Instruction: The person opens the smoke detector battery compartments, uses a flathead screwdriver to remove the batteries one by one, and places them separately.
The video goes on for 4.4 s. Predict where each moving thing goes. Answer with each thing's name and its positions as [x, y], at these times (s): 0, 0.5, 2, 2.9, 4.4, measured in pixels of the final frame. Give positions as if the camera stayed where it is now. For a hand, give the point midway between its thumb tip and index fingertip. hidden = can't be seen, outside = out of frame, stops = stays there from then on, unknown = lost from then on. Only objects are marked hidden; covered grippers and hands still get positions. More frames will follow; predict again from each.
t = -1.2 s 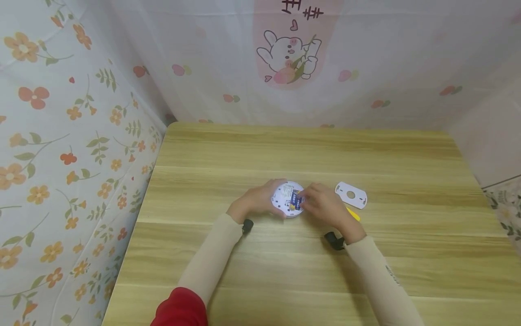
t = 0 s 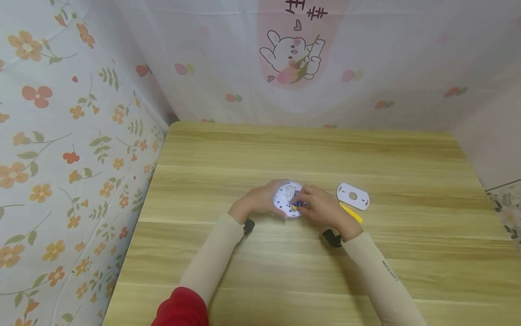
blue and yellow battery: [299, 205] [299, 205] [317, 189] [322, 195] [319, 197]
right hand: [298, 208] [298, 207] [320, 189] [327, 193] [322, 199]

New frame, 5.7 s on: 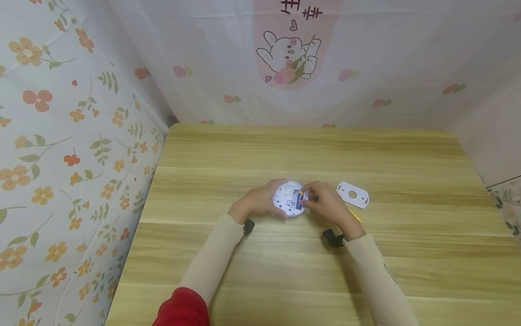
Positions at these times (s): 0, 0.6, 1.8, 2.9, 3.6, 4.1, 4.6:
right hand: [304, 197] [303, 198] [303, 200] [305, 196] [305, 199] [307, 200] [316, 195]

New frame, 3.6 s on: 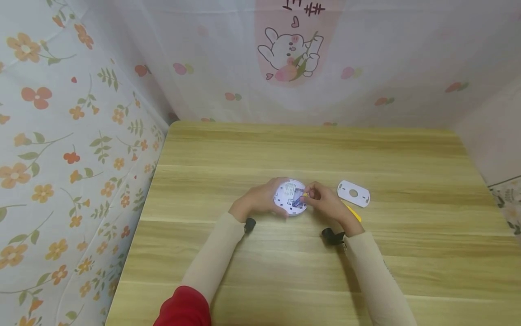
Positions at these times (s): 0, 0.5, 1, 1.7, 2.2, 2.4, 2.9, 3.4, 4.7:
blue and yellow battery: [301, 199] [301, 201] [308, 195] [324, 203] [323, 209] [324, 209] [323, 213] stops
right hand: [306, 198] [308, 199] [317, 194] [334, 201] [332, 209] [332, 211] [333, 214] [333, 215] [352, 193]

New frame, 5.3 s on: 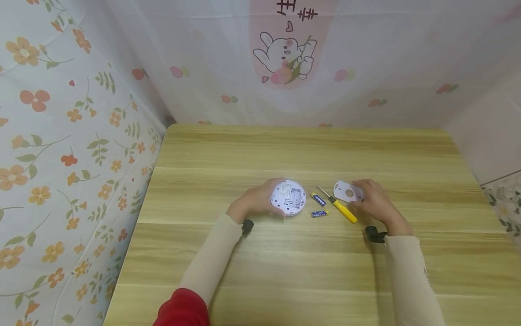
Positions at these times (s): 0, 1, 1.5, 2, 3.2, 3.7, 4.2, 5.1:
white mounting plate: [349, 192] [349, 193] [352, 193] [349, 188] [322, 186] [315, 188] [308, 190] [296, 194]
right hand: [355, 194] [353, 196] [355, 196] [353, 191] [327, 188] [320, 190] [313, 192] [300, 196]

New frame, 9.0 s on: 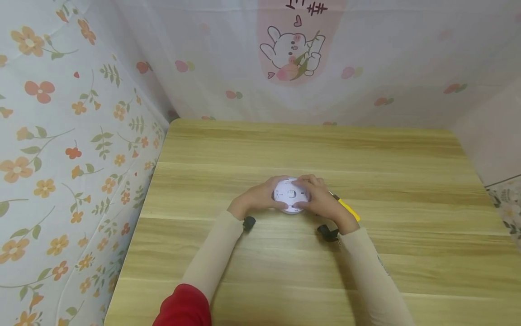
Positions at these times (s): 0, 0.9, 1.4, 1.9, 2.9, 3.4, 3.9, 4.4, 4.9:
round white smoke detector: [291, 196] [292, 196] [292, 196] [292, 195] [291, 195] [290, 188] [290, 183] [289, 180] [286, 188]
white mounting plate: [291, 194] [292, 194] [292, 194] [292, 194] [291, 193] [290, 183] hidden hidden hidden
left hand: [291, 193] [290, 192] [289, 193] [288, 192] [287, 194] [280, 186] [277, 183] stops
right hand: [296, 195] [302, 198] [303, 199] [304, 198] [304, 198] [305, 190] [308, 182] [306, 186] [302, 186]

